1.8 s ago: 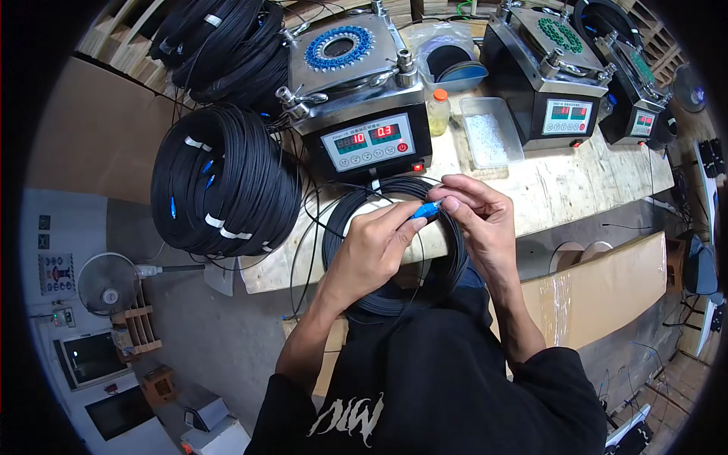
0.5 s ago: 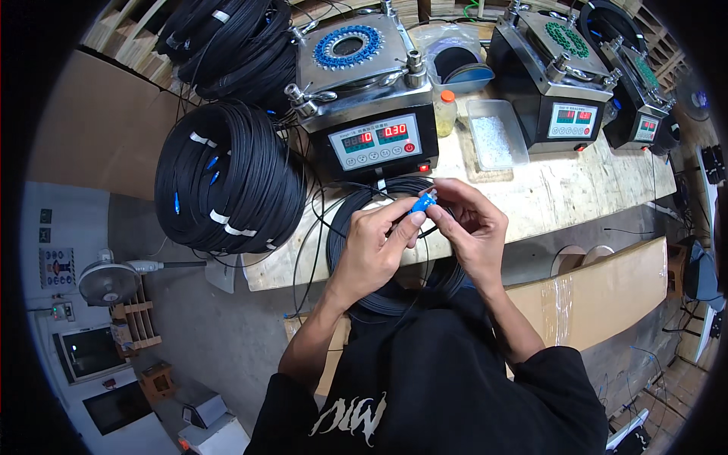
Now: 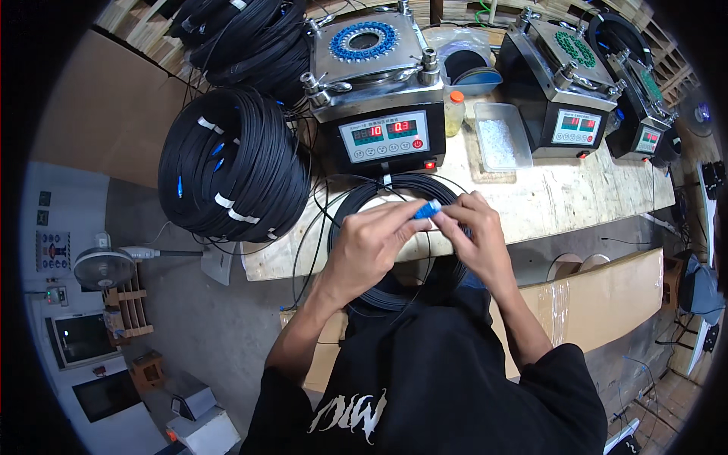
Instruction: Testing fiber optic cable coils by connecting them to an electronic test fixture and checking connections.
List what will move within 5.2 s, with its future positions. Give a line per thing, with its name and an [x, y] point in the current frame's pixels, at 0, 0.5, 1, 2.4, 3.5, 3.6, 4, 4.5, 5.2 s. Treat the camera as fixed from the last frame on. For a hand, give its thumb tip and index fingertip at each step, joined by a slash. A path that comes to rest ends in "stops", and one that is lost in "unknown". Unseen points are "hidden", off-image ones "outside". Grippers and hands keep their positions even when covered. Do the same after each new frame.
black fiber cable coil with blue connectors: [399, 245] [397, 250] [399, 246] [401, 246] [388, 241] [380, 239] [351, 236] [211, 198] [201, 136]
left hand: [423, 223]/[428, 196] [221, 252]/[261, 231] [305, 237]/[294, 216] [312, 234]/[317, 237] [331, 251]/[313, 235] [320, 254]/[306, 229] [286, 265]/[279, 244] [157, 249]/[154, 232] [158, 160]/[160, 163]
right hand: [441, 210]/[438, 200] [494, 189]/[494, 170] [495, 189]/[489, 175] [474, 189]/[483, 192] [453, 219]/[468, 205] [447, 216]/[463, 201] [420, 202]/[436, 165] [246, 104]/[268, 57] [223, 75]/[230, 66]

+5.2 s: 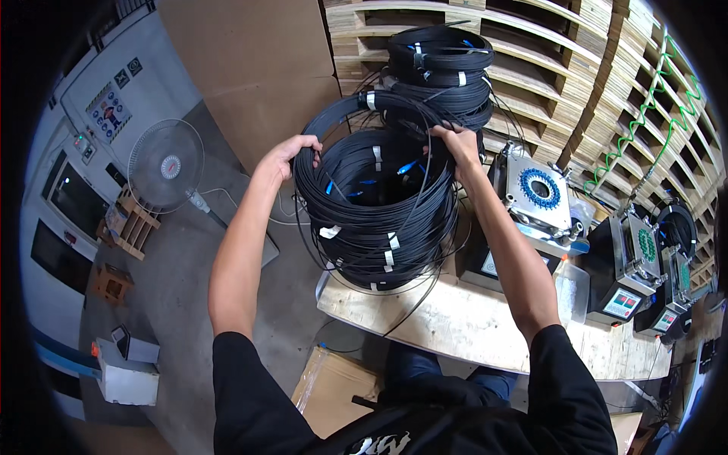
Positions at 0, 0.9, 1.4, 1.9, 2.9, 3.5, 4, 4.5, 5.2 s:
left hand: [319, 145]/[318, 148] [319, 160]/[319, 160] [317, 163]/[312, 162] [323, 162]/[321, 147] [310, 150]/[311, 148] [308, 149]/[305, 145] [282, 141]/[281, 138] [311, 113]/[295, 118] [716, 276]/[716, 277]
right hand: [431, 132]/[435, 127] [431, 141]/[438, 137] [426, 137]/[440, 147] [427, 137]/[437, 143] [432, 144]/[441, 135] [433, 148]/[443, 132] [516, 301]/[513, 279] [590, 378]/[583, 376] [681, 338]/[679, 342]

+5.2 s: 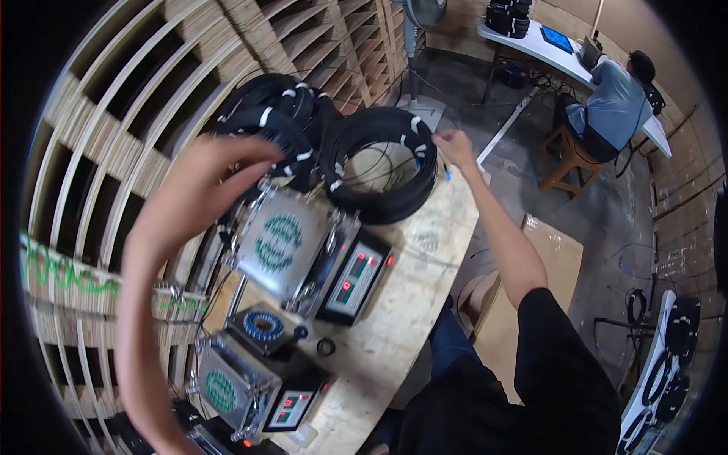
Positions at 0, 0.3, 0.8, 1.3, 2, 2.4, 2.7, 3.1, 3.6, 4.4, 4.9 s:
black fiber cable coil with white tape bands: [271, 131] [271, 131] [268, 107] [246, 110] [139, 92] [403, 359] [434, 382] [397, 330] [329, 286] [322, 279] [334, 293]
left hand: [261, 168]/[271, 156] [388, 121]/[396, 112] [231, 135]/[243, 108] [218, 145]/[227, 116] unknown
right hand: [433, 138]/[439, 135] [400, 143]/[409, 138] [292, 130]/[301, 125] [258, 145]/[262, 124] unknown

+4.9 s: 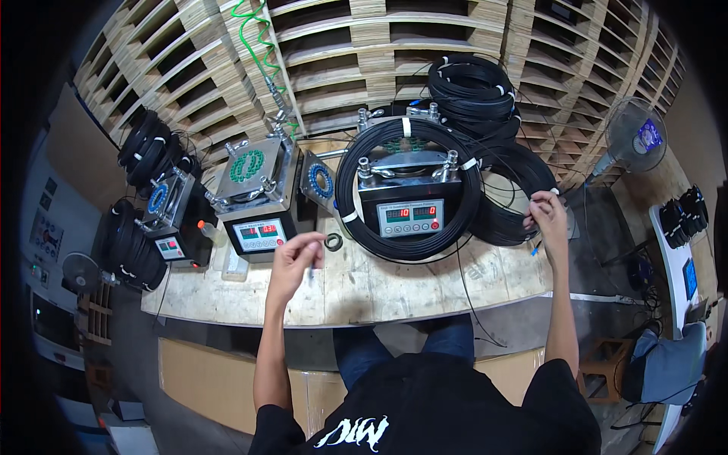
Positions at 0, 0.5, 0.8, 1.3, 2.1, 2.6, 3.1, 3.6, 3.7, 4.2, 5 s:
black fiber cable coil with white tape bands: [407, 189] [412, 191] [413, 187] [409, 180] [406, 177] [406, 178] [407, 177] [412, 176] [411, 176] [418, 174] [432, 174]
left hand: [313, 241]/[323, 235] [337, 232]/[330, 220] [350, 211]/[347, 205] [420, 213]/[417, 207] [410, 185]/[410, 166] [408, 191]/[408, 181] [406, 198]/[410, 184] [399, 207]/[401, 205] [399, 204]/[401, 203] [398, 207]/[400, 205] [411, 213]/[408, 210]
right hand: [531, 203]/[530, 197] [533, 203]/[534, 186] [491, 198]/[489, 177] [424, 203]/[409, 188] [412, 205]/[399, 210] [411, 220]/[400, 210] [420, 209]/[422, 207] [412, 225]/[410, 220] [414, 225]/[410, 218] [413, 232]/[411, 222] [420, 226]/[424, 218]

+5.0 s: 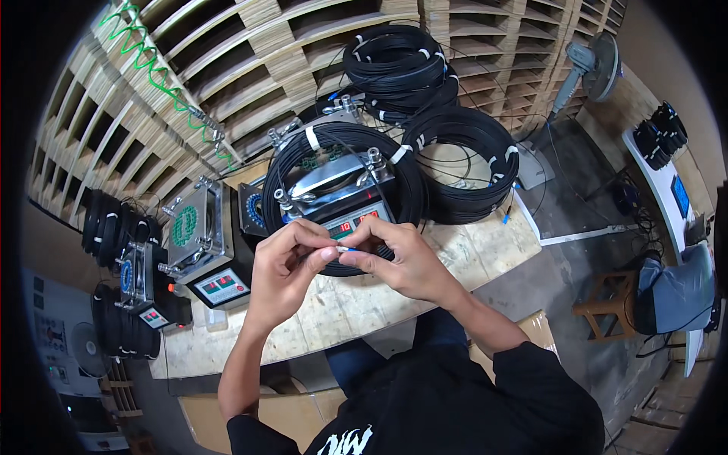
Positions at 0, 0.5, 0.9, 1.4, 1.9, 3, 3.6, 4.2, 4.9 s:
black fiber cable coil with white tape bands: [345, 196] [338, 200] [335, 200] [330, 194] [326, 191] [311, 231] [307, 222] [331, 214] [335, 193]
left hand: [332, 250]/[329, 247] [350, 237]/[345, 236] [345, 248]/[344, 242] [351, 261]/[344, 253] [341, 259]/[334, 251] [200, 307]/[200, 306] [217, 297]/[213, 288] [266, 258]/[264, 240] [209, 134]/[210, 127]
right hand: [345, 262]/[351, 248] [362, 250]/[363, 241] [364, 262]/[360, 240] [367, 261]/[368, 253] [356, 261]/[358, 254] [357, 244]/[360, 240] [398, 245]/[401, 232] [485, 156]/[478, 140] [363, 89]/[359, 82]

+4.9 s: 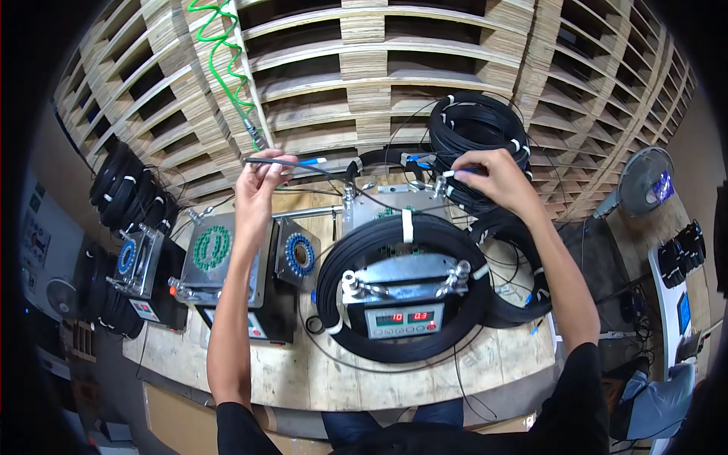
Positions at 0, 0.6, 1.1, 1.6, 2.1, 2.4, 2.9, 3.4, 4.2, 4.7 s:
black fiber cable coil with white tape bands: [403, 287] [400, 274] [399, 269] [391, 261] [392, 264] [395, 267] [396, 258] [395, 260] [401, 267] [406, 272]
left hand: [273, 161]/[275, 150] [322, 189]/[294, 156] [356, 195]/[346, 185] [348, 201]/[333, 192] [332, 203]/[316, 191] [359, 197]/[340, 186] [367, 201]/[358, 195] [370, 199]/[369, 196] [387, 212]/[384, 205] [389, 217]/[387, 209]
right hand: [462, 177]/[459, 167] [422, 203]/[417, 199] [419, 203]/[417, 198] [413, 208]/[410, 204] [428, 204]/[420, 200] [429, 204]/[423, 201] [419, 198]/[418, 193] [413, 199]/[409, 196] [427, 204]/[433, 202] [424, 212]/[420, 203]

